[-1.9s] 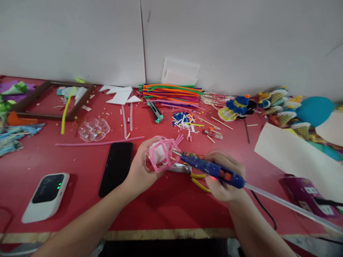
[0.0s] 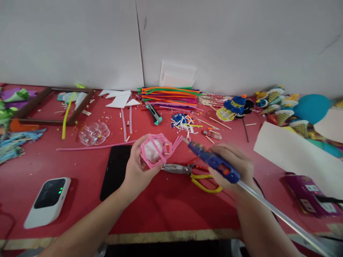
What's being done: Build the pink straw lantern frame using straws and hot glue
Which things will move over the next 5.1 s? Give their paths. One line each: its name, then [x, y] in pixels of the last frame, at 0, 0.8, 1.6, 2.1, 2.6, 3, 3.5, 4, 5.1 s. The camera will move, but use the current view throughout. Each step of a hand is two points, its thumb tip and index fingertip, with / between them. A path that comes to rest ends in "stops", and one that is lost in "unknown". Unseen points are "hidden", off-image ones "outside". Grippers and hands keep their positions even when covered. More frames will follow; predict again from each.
pink straw lantern frame: [155, 150] [152, 145] [154, 148] [156, 149] [163, 154] [162, 156] stops
blue hot glue gun: [214, 161] [247, 166] stops
short pink straw piece: hidden hidden hidden [188, 138] [167, 147] [163, 162] [163, 163] [162, 164] [167, 163]
left hand: [163, 162]/[149, 139] [161, 156]/[145, 135] [164, 159]/[150, 138] [166, 160]/[151, 139] [169, 166]/[158, 141] [170, 168]/[160, 143] [170, 168]/[160, 142] [170, 168]/[160, 144] [169, 171]/[156, 143]
right hand: [210, 167]/[209, 156] [247, 156]/[237, 145] [180, 146]/[176, 145] [186, 131]/[178, 134] [179, 144]/[169, 150] [174, 154]/[168, 160] [170, 159]/[170, 165] [172, 159]/[173, 167] [179, 156]/[179, 159]

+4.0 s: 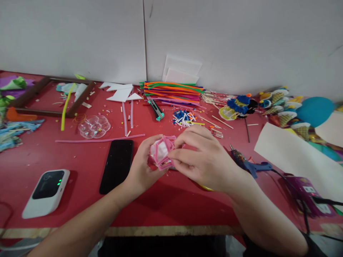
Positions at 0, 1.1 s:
right hand: [174, 155]/[174, 163] [182, 152]/[182, 155]

